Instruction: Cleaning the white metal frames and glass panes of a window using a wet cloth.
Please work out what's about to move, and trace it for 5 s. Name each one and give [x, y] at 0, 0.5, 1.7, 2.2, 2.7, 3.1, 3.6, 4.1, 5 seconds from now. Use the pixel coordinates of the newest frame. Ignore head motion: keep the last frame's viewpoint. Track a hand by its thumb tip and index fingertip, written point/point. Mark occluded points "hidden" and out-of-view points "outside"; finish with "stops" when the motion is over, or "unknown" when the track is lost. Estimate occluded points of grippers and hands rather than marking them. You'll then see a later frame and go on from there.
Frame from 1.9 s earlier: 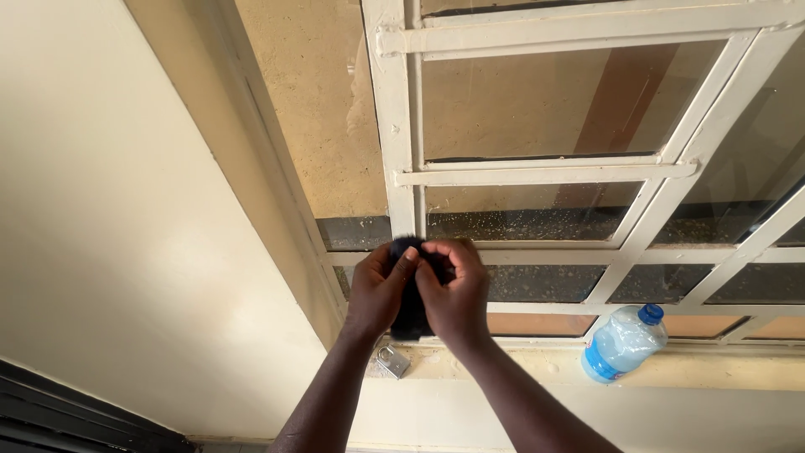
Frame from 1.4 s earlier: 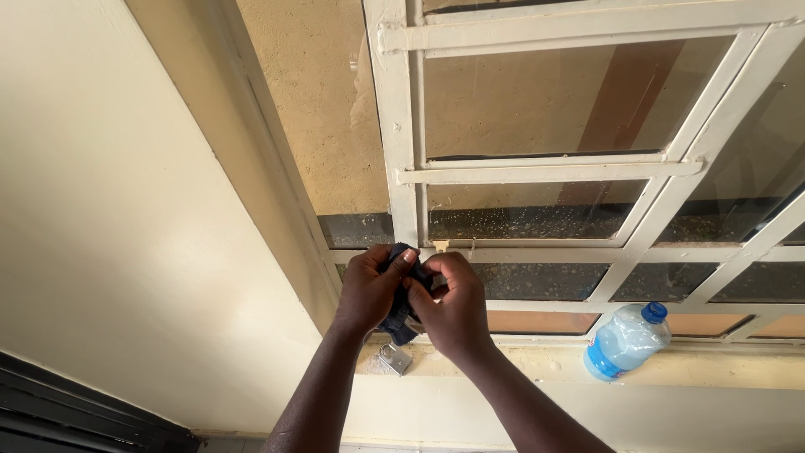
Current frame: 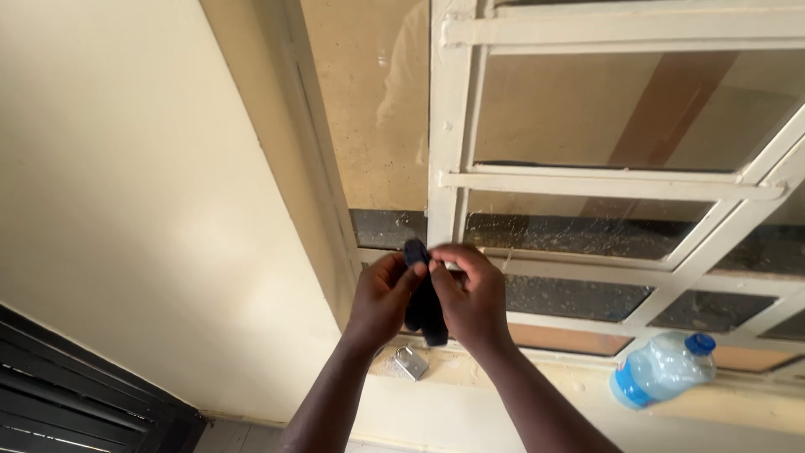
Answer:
black cloth: [424, 296] [372, 263] [423, 234] [421, 242] [424, 257] [408, 212] [374, 200] [368, 211] [360, 199]
left hand: [426, 265]/[425, 262] [382, 245]/[377, 242] [431, 233]/[422, 225] [433, 239]/[421, 233] [433, 259]/[425, 254] [414, 213]/[404, 207] [382, 203]/[368, 193] [372, 206]/[359, 206] [368, 202]/[352, 195]
right hand: [436, 266]/[430, 255] [428, 251]/[423, 212] [486, 183]/[483, 170] [487, 185]/[483, 174] [486, 188]/[482, 176] stops

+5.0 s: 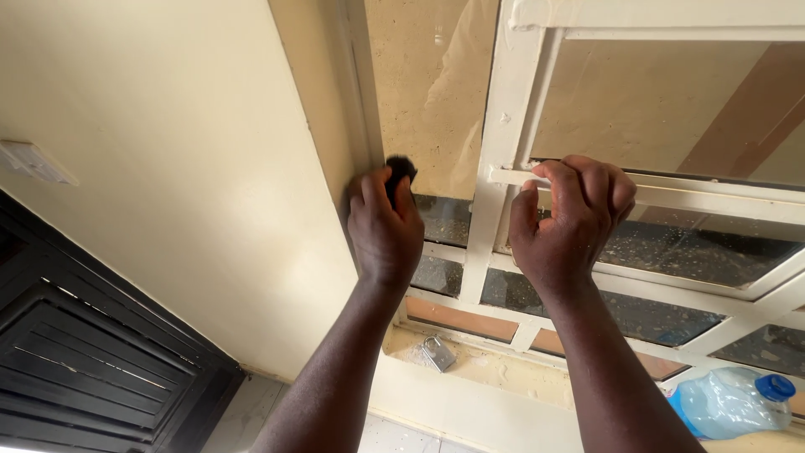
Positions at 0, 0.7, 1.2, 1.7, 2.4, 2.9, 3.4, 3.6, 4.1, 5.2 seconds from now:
black cloth: [396, 177] [415, 199] [400, 178] [394, 241] [443, 274] [478, 275] [471, 210] [481, 241] [486, 238] [484, 199]
left hand: [404, 182]/[388, 173] [419, 199]/[412, 195] [407, 184]/[395, 171] [395, 232]/[380, 225] [432, 255]/[421, 245] [472, 251]/[458, 247] [482, 204]/[472, 200] [496, 237]/[487, 231] [489, 231]/[490, 224] [488, 197]/[480, 178]
right hand: [530, 182]/[533, 172] [533, 183]/[535, 170] [537, 188]/[537, 173] [563, 180]/[563, 175] [557, 183]/[563, 172] [567, 190]/[567, 174] [567, 190]/[569, 176] [567, 193]/[569, 178] [569, 192]/[570, 179] [575, 174]/[577, 177]

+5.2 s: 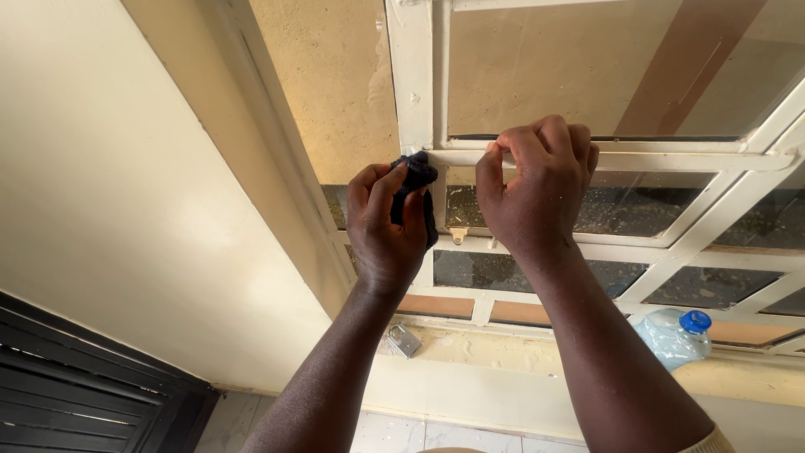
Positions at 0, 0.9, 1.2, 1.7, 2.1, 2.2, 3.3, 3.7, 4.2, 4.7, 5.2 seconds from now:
black cloth: [416, 186] [428, 178] [430, 240] [431, 242] [433, 226] [430, 240] [420, 292] [421, 291] [426, 281] [426, 292] [421, 292]
left hand: [420, 183]/[409, 165] [422, 180]/[432, 169] [426, 244]/[434, 238] [429, 246]/[435, 239] [432, 230]/[435, 220] [429, 245]/[433, 233] [415, 255]/[424, 248] [415, 245]/[426, 240] [418, 241]/[426, 237] [418, 234]/[426, 235] [409, 231]/[419, 234]
right hand: [499, 149]/[501, 152] [499, 146]/[502, 151] [497, 147]/[498, 152] [498, 149]/[500, 152] [496, 149]/[498, 152] [496, 151]/[498, 153] [421, 271]/[424, 249] [430, 266]/[436, 262] [456, 253]/[442, 265] [457, 249]/[444, 263] [446, 254]/[435, 262]

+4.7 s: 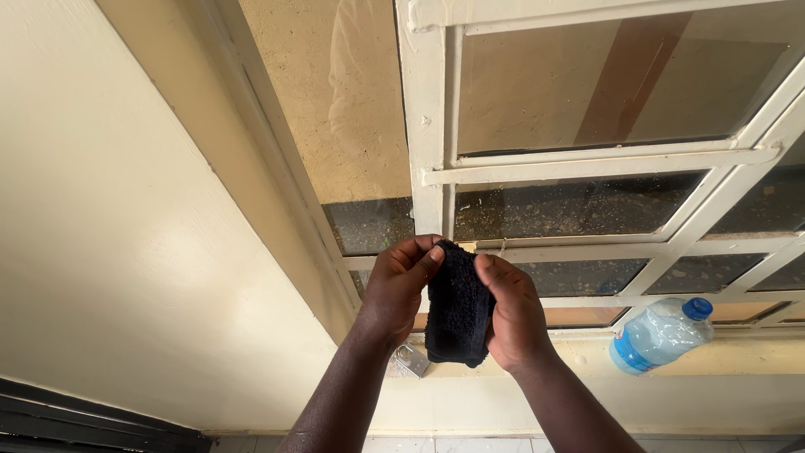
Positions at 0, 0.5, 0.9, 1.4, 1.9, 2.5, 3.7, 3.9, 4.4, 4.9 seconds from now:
black cloth: [458, 306] [452, 307] [454, 301] [455, 304] [465, 260] [460, 248] [462, 244] [466, 227] [462, 235] [458, 243]
left hand: [442, 248]/[449, 248] [433, 247]/[443, 248] [441, 246]/[444, 250] [443, 252]/[452, 249] [405, 145]/[403, 116] [413, 170]/[393, 185] [429, 173]/[424, 129] stops
right hand: [483, 259]/[472, 274] [471, 265]/[461, 274] [467, 272]/[464, 267] [459, 280]/[467, 257] [460, 243]/[470, 232] [456, 232]/[463, 217] [465, 224]/[468, 213] [469, 203]/[474, 191] [465, 213]/[466, 202] [461, 217]/[467, 206]

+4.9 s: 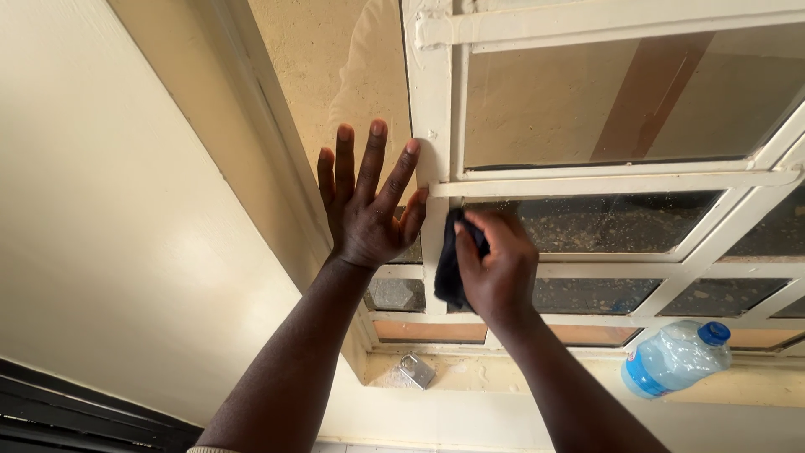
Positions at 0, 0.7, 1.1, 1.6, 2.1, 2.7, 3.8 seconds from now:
black cloth: [454, 254] [458, 242] [458, 239] [449, 248] [440, 266] [429, 269] [435, 325]
right hand: [458, 228]/[464, 218] [458, 217]/[462, 207] [460, 216]/[462, 202] [458, 223]/[463, 213] [451, 250]/[456, 243] [429, 278]/[431, 265] [477, 298]/[476, 292]

